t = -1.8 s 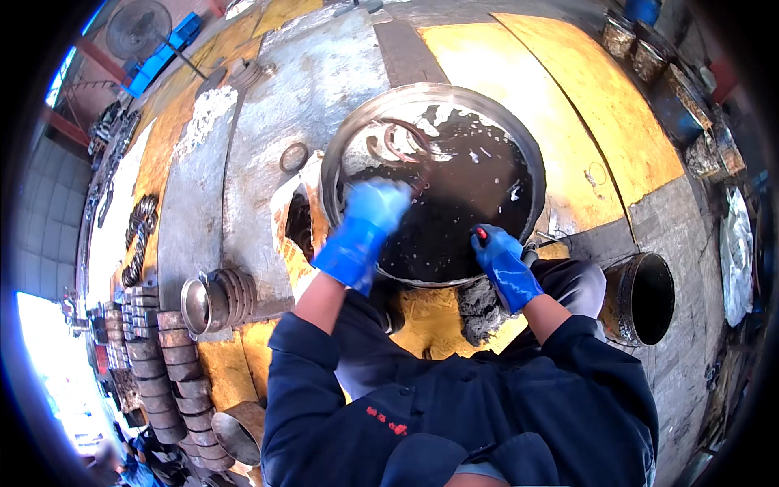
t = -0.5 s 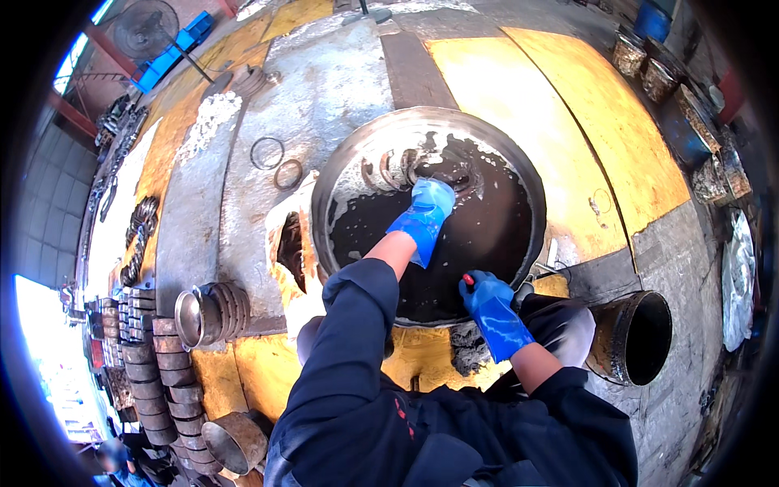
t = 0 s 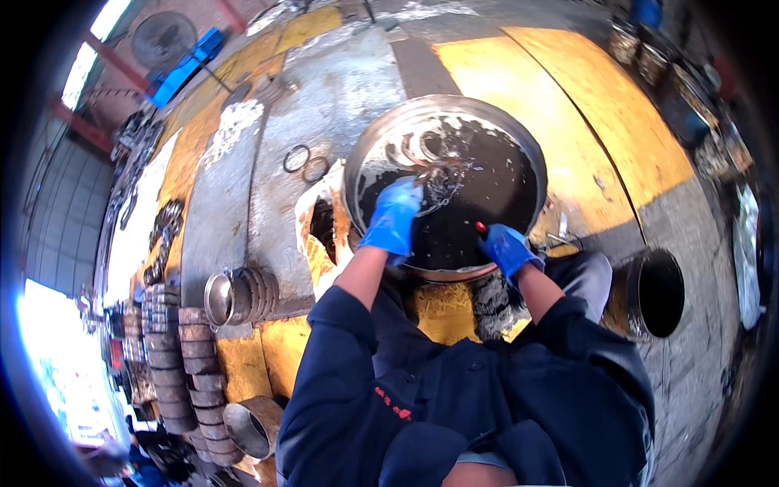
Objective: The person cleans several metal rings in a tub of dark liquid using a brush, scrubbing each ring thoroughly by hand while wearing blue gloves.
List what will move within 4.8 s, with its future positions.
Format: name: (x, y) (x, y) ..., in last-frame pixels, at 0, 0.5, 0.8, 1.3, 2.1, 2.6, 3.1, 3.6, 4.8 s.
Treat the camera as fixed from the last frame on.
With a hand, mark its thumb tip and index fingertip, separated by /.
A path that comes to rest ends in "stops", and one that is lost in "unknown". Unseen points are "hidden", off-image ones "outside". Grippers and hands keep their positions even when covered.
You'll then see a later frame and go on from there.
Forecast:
red-tipped brush: (482, 230) (426, 203) (471, 187) (440, 193) (450, 210) (456, 214) (449, 203) (455, 217) (460, 226)
thin metal ring: (426, 187) (419, 219) (427, 207) (426, 213) (431, 221) (416, 192) (427, 210) (425, 198) (424, 206)
left hand: (418, 187)/(416, 187) (407, 222)/(408, 216) (419, 223)/(421, 220) (419, 219)/(423, 217) (413, 219)/(414, 216) (400, 194)/(406, 194) (415, 203)/(420, 204) (418, 201)/(417, 201) (430, 205)/(429, 204)
right hand: (479, 239)/(486, 237) (426, 204)/(421, 206) (465, 180)/(460, 188) (442, 189)/(436, 184) (439, 212)/(435, 209) (449, 213)/(446, 210) (450, 206)/(435, 197) (451, 220)/(449, 225) (449, 230)/(449, 226)

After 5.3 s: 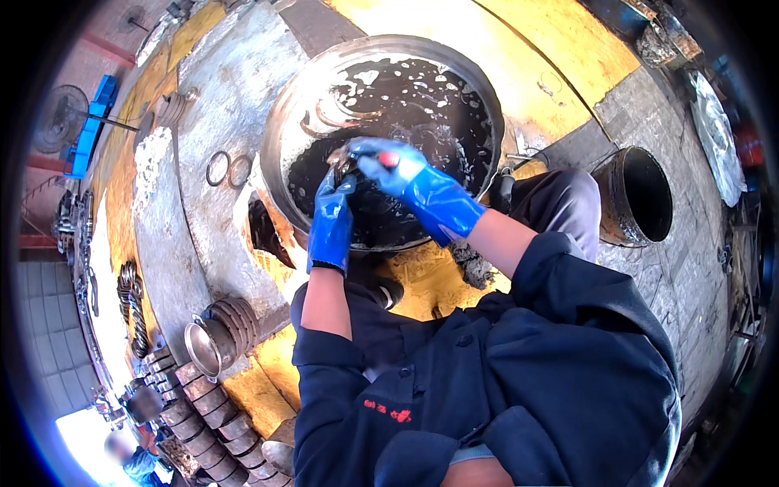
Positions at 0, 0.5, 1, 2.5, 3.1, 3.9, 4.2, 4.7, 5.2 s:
red-tipped brush: (365, 158) (436, 151) (395, 132) (437, 144) (468, 141) (414, 159) (415, 176) (402, 125) (406, 180)
thin metal ring: (363, 183) (370, 164) (358, 169) (380, 151) (394, 157) (352, 162) (343, 173) (355, 164) (345, 164)
left hand: (357, 174)/(359, 158) (342, 166)/(340, 156) (338, 163)/(338, 156) (359, 164)/(337, 147) (368, 162)/(370, 154) (339, 156)/(334, 147) (334, 160)/(330, 154) (338, 158)/(336, 148) (334, 158)/(331, 146)
right hand: (369, 160)/(362, 148) (409, 154)/(409, 150) (385, 143)/(377, 135) (415, 154)/(419, 152) (438, 148)/(431, 140) (406, 162)/(401, 158) (412, 174)/(409, 175) (399, 134)/(393, 127) (411, 179)/(403, 176)

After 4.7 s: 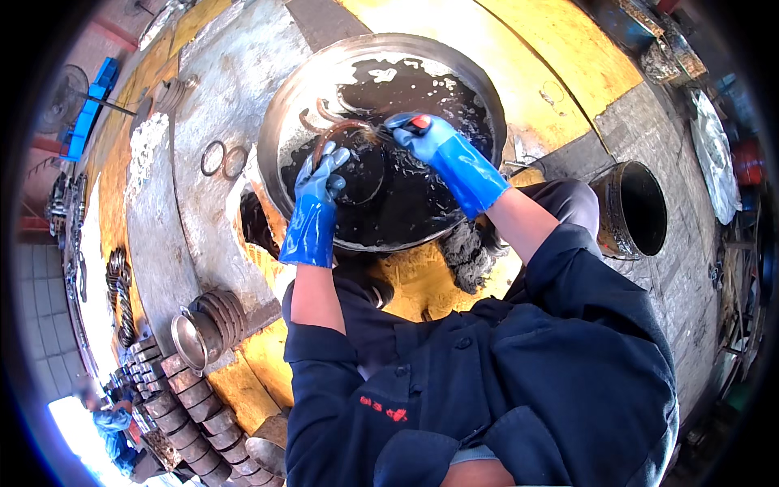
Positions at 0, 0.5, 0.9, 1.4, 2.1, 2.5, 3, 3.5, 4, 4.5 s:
red-tipped brush: (399, 127) (401, 182) (394, 141) (400, 171) (396, 172) (431, 148) (389, 132) (434, 144) (455, 176) (447, 178)
thin metal ring: (349, 163) (340, 163) (358, 163) (368, 156) (350, 164) (351, 174) (371, 172) (351, 142) (354, 147) (375, 148)
left hand: (333, 156)/(331, 147) (329, 157)/(326, 144) (347, 158)/(348, 145) (349, 155)/(351, 142) (337, 155)/(330, 147) (349, 166)/(346, 156) (360, 174)/(358, 158) (321, 152)/(321, 141) (351, 145)/(364, 143) (392, 185)/(394, 182)
right hand: (396, 136)/(390, 128) (406, 181)/(398, 178) (394, 150)/(389, 140) (390, 176)/(386, 171) (390, 180)/(384, 176) (422, 155)/(422, 152) (378, 136)/(380, 137) (436, 130)/(432, 134) (439, 180)/(442, 172) (439, 181)/(442, 174)

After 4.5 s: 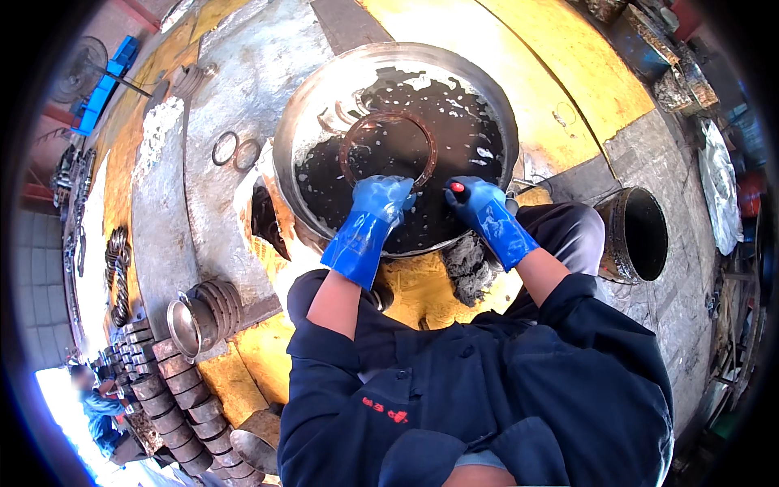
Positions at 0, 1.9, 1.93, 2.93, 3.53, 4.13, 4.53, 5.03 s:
red-tipped brush: (456, 190) (452, 204) (441, 203) (418, 173) (397, 182) (413, 147) (403, 143) (414, 179)
thin metal ring: (388, 155) (251, 139) stops
rusty metal ring: hidden (394, 116) (383, 119) (362, 171) (359, 169) (372, 182) (373, 181) (366, 161)
left hand: (402, 192)/(404, 190) (364, 120)/(363, 121) (359, 120)/(358, 119) (349, 181)/(358, 180) (350, 174)/(357, 174) (360, 192)/(362, 191) (359, 197)/(360, 195) (359, 180)/(358, 173)
right hand: (448, 193)/(452, 186) (443, 208)/(448, 204) (441, 207)/(447, 204) (410, 170)/(413, 177) (391, 182)/(388, 185) (413, 139)/(406, 142) (406, 140)/(401, 142) (406, 179)/(404, 178)

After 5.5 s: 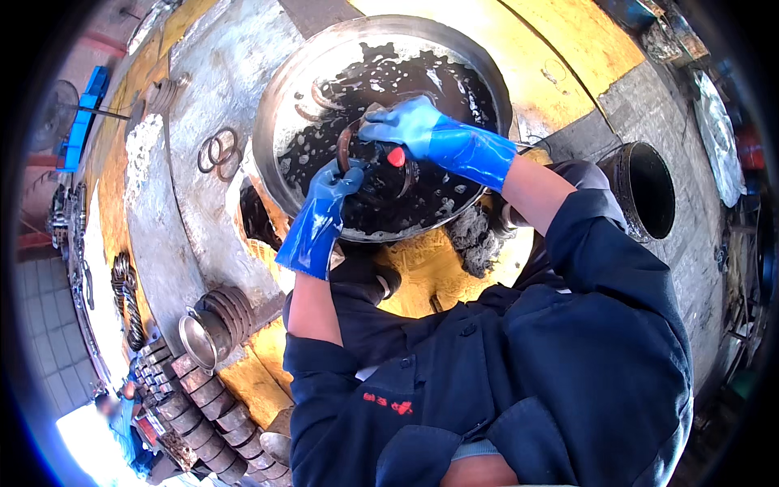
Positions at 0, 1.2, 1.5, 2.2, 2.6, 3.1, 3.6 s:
red-tipped brush: (387, 136) (431, 144) (413, 159) (396, 117) (404, 127) (372, 138) (421, 153)
rusty metal ring: (375, 161) (358, 157) (377, 156) (370, 165) (363, 172) (355, 175) (362, 158)
left hand: (360, 168)/(362, 161) (371, 161)/(378, 147) (379, 155)/(378, 148) (353, 156)/(357, 150) (344, 160)/(347, 153) (331, 156)/(331, 153) (348, 146)/(342, 136)
right hand: (387, 142)/(364, 132) (421, 149)/(421, 146) (400, 173)/(396, 169) (382, 118)/(380, 123) (387, 134)/(380, 131) (362, 146)/(355, 132) (409, 156)/(413, 165)

